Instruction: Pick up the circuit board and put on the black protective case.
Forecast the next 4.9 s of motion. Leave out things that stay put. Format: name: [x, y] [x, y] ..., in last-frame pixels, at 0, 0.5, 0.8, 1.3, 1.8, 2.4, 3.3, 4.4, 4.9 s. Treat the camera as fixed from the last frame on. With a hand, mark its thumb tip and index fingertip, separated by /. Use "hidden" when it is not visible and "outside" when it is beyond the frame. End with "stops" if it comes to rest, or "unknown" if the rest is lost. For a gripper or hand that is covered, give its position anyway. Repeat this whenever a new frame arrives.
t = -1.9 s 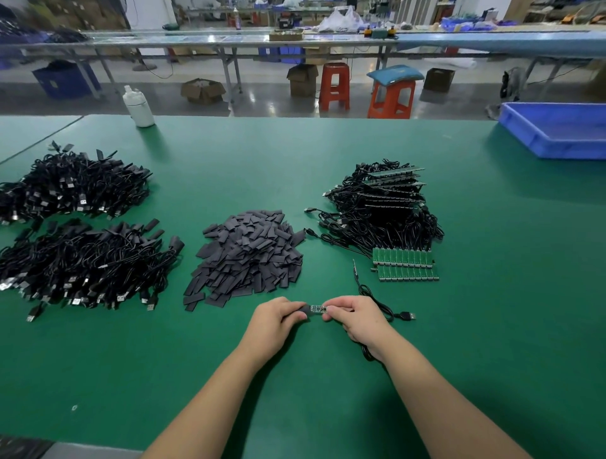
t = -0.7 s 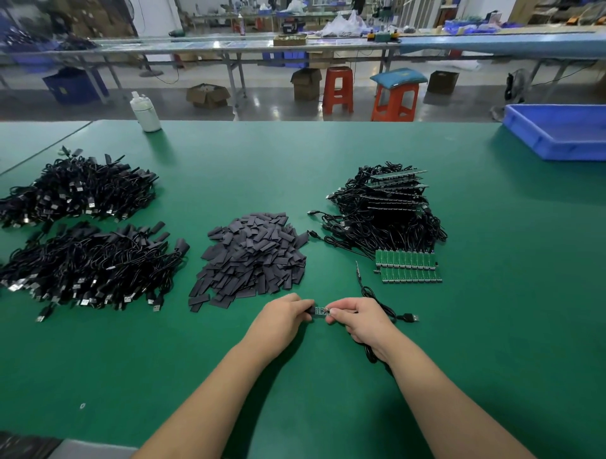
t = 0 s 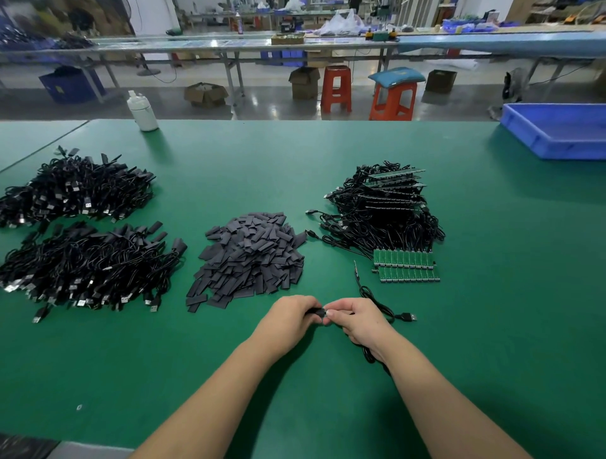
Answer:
black USB cable with circuit board: [366, 350] [367, 351] [366, 351] [347, 327] hidden hidden hidden hidden hidden
black protective sleeve: [316, 311] [320, 315] [326, 312] [342, 274] hidden hidden hidden hidden hidden
black USB cable with circuit board: [380, 306] [380, 306] [380, 306] [380, 306] [380, 306] [326, 302] [292, 308] [310, 320] [310, 320]
black protective sleeve: hidden hidden hidden hidden hidden hidden [258, 282] [300, 306] [300, 307]
left hand: [319, 312]/[320, 306] [322, 315]/[325, 308] [321, 315]/[321, 307] [333, 312]/[325, 294] [239, 271]/[234, 261] [185, 270]/[185, 268] [273, 287]/[271, 278] [308, 312]/[312, 296] [304, 311]/[308, 299]
right hand: [328, 312]/[324, 310] [329, 315]/[324, 311] [333, 314]/[322, 310] [341, 284]/[332, 285] [343, 289]/[349, 272] [342, 297]/[341, 297] [322, 299]/[323, 312] [322, 303]/[315, 304] [326, 302]/[318, 306]

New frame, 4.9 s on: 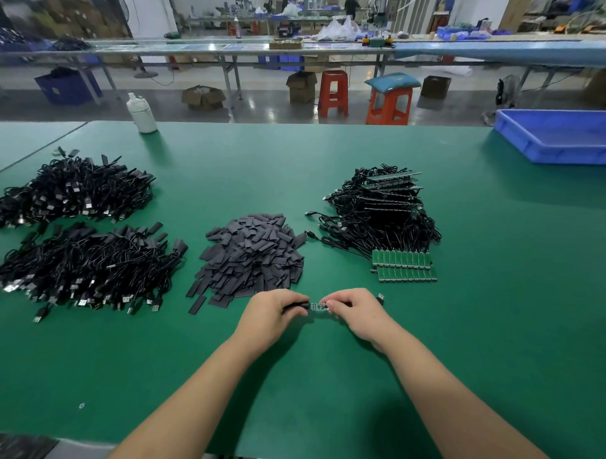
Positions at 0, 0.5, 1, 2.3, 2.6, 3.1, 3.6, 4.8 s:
black USB cable with circuit board: [321, 307] [320, 307] [320, 309] [324, 307] [323, 309] [337, 316] [321, 298] hidden
black protective sleeve: [301, 306] [303, 308] [304, 310] [315, 306] [316, 309] [314, 272] [330, 244] hidden
left hand: [305, 309]/[308, 298] [307, 315]/[310, 303] [308, 314]/[308, 305] [316, 308]/[317, 302] [316, 308]/[318, 303] [311, 290]/[309, 267] [321, 314]/[317, 303] [147, 264]/[139, 254]
right hand: [326, 301]/[319, 304] [326, 301]/[317, 304] [323, 306]/[314, 309] [325, 306]/[327, 324] [324, 312]/[330, 327] [320, 285]/[312, 291] [325, 257]/[316, 255] [390, 285]/[398, 243]

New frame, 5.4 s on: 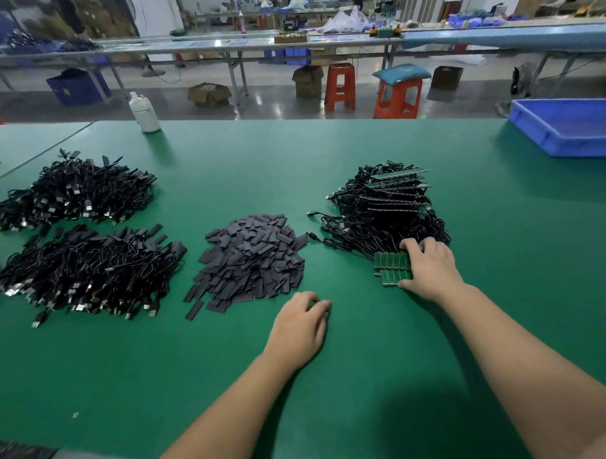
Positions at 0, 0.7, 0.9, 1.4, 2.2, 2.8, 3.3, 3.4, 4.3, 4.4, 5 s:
green circuit board strip with cables: [400, 261] [395, 235] [395, 212] [434, 132] [407, 258] [394, 261] [396, 256] [403, 260] [421, 256] stops
black USB cable with circuit board: hidden hidden hidden hidden hidden hidden [336, 306] [328, 301] [343, 353] [343, 356] [349, 369]
black protective sleeve: [194, 310] [194, 310] [194, 310] [194, 310] [194, 310] [194, 310] [194, 310] [194, 310] [194, 304] [192, 307] [276, 308]
left hand: [322, 314]/[326, 304] [319, 307]/[317, 306] [319, 307]/[317, 306] [318, 307]/[316, 305] [381, 258]/[378, 269] [368, 258]/[366, 269] [344, 246]/[340, 266] [333, 245]/[323, 266] [199, 301]/[184, 307] [195, 311]/[182, 314] [280, 313]/[284, 298]
right hand: [396, 283]/[403, 245] [397, 248]/[412, 227] [396, 219]/[403, 197] [426, 134]/[427, 145] [389, 255]/[403, 261] [370, 238]/[368, 245] [384, 230]/[384, 233] [396, 235]/[396, 235] [319, 300]/[311, 296] [318, 306]/[314, 294] [314, 324]/[308, 310]

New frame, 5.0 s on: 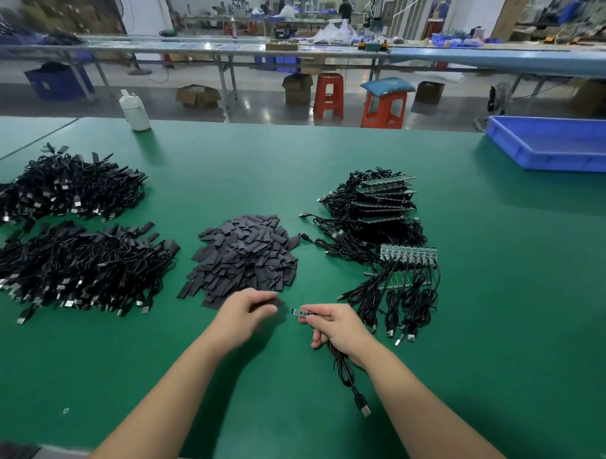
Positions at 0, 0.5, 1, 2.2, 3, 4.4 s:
black USB cable with circuit board: [341, 362] [341, 360] [341, 360] [341, 362] [340, 365] [301, 318]
black protective sleeve: [272, 303] [291, 309] [294, 312] [298, 313] [305, 316] [308, 265]
left hand: [275, 308]/[278, 294] [287, 312]/[292, 304] [289, 315]/[295, 305] [295, 314]/[300, 305] [303, 317]/[308, 312] [306, 323]/[308, 320]
right hand: [308, 318]/[302, 306] [315, 317]/[304, 308] [317, 316]/[305, 310] [315, 317]/[303, 312] [314, 318]/[300, 317] [306, 280]/[298, 274]

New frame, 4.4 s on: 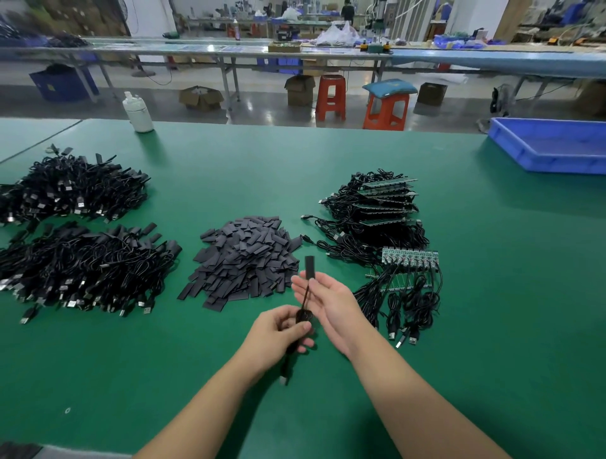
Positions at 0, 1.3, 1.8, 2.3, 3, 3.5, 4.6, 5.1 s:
green circuit board strip with cables: [410, 258] [401, 264] [394, 259] [365, 250] [370, 248] [370, 252] [366, 246] [366, 246]
black USB cable with circuit board: [302, 320] [145, 265] hidden hidden hidden hidden hidden hidden
black USB cable with circuit board: hidden hidden hidden hidden hidden hidden [326, 325] [332, 358]
left hand: [307, 325]/[309, 322] [160, 274]/[155, 257] [168, 258]/[168, 245] [351, 249]/[354, 242] [354, 242]/[337, 254] [354, 239]/[349, 248] [304, 262]/[296, 280] [235, 290]/[230, 284]
right hand: [307, 282]/[299, 276] [412, 270]/[411, 253] [387, 253]/[389, 257] [354, 241]/[351, 244] [360, 234]/[355, 235] [365, 232]/[362, 237] [299, 275]/[293, 283] [299, 317]/[292, 308]

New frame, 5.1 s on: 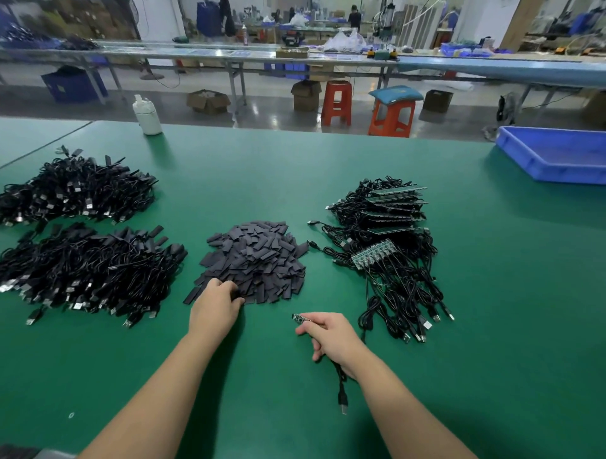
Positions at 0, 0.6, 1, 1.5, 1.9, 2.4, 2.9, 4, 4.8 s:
black protective sleeve: [234, 294] [291, 324] [292, 327] [292, 329] [295, 333] [297, 328] [298, 330] hidden hidden
left hand: [241, 295]/[236, 289] [291, 327]/[293, 312] [288, 329]/[293, 322] [290, 332]/[292, 319] [286, 348]/[294, 331] [297, 329]/[297, 322] [299, 331]/[301, 322] [298, 334]/[310, 305] [285, 300]/[287, 294]
right hand: [305, 325]/[299, 315] [314, 322]/[304, 327] [313, 322]/[305, 332] [309, 325]/[307, 339] [306, 328]/[300, 340] [309, 325]/[300, 333] [307, 326]/[298, 337] [307, 325]/[297, 336] [319, 268]/[315, 267]

